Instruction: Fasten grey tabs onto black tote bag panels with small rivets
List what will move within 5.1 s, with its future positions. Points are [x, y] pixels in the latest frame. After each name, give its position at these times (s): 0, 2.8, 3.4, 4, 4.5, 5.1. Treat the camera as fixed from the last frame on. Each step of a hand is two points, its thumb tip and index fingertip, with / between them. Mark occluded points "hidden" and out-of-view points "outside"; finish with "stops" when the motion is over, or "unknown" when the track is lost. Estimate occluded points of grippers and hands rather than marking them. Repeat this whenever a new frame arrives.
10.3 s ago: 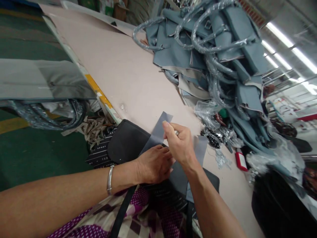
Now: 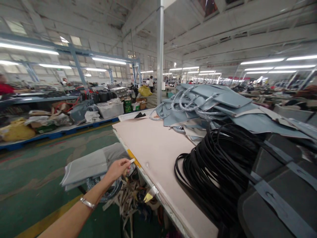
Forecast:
long beige tape strip: [132, 162] hidden outside outside [272, 237] [236, 203]

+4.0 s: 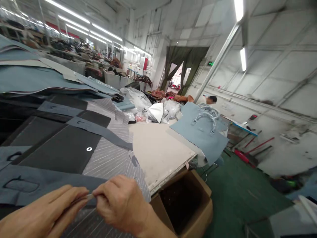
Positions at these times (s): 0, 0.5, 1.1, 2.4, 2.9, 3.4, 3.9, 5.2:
long beige tape strip: [89, 197] outside outside hidden hidden hidden hidden hidden
black tote panel with grey tabs: [84, 162] [84, 162] [84, 162] [82, 169] [173, 141] [163, 145] [154, 148] [154, 148]
right hand: [95, 198]/[92, 196] [94, 197]/[84, 202] [93, 149]/[97, 151] outside [177, 107]/[175, 113] unknown

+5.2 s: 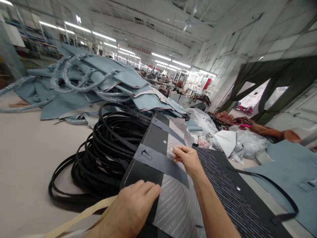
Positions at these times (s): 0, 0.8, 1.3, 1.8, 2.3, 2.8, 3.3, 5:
long beige tape strip: [92, 210] [78, 211] [74, 231] outside outside [83, 237] [103, 215] outside
black tote panel with grey tabs: [163, 165] [163, 165] [186, 181] [262, 214] [237, 199] [237, 199] [237, 199] hidden
black tote panel with grey tabs: hidden hidden hidden [171, 171] [171, 171] [171, 171] [171, 171] [260, 228]
left hand: [150, 195]/[158, 202] [145, 199]/[158, 193] unknown
right hand: [171, 148]/[172, 152] [157, 138]/[158, 138] [170, 136]/[169, 137] [303, 191]/[311, 202] outside [177, 165]/[176, 166] [165, 142]/[167, 143] [285, 214]/[284, 212]

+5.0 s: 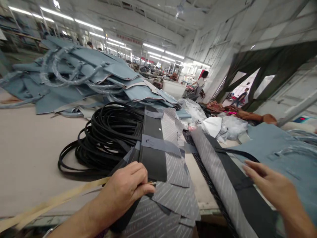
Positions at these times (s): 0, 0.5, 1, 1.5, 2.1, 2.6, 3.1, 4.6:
long beige tape strip: [74, 193] [69, 194] [77, 190] [102, 179] [94, 183] [82, 190] [92, 202] [92, 194]
black tote panel with grey tabs: [227, 182] [206, 166] [206, 166] [206, 166] [206, 166] [206, 166] hidden hidden
black tote panel with grey tabs: [160, 149] [160, 149] [160, 149] [160, 149] [160, 149] [162, 154] [211, 164] [208, 171]
left hand: [156, 184]/[142, 190] [152, 184]/[139, 187] [142, 164]/[142, 172] [141, 168]/[143, 173] [140, 169]/[144, 172] [136, 182]/[139, 182] [153, 175]/[152, 182] [148, 176]/[144, 188]
right hand: [241, 168]/[242, 168] [156, 181]/[150, 182] [154, 158]/[149, 161] [158, 127]/[160, 129] [157, 127]/[161, 129] [145, 130]/[146, 129] [229, 133]/[223, 135] [157, 168]/[155, 172]

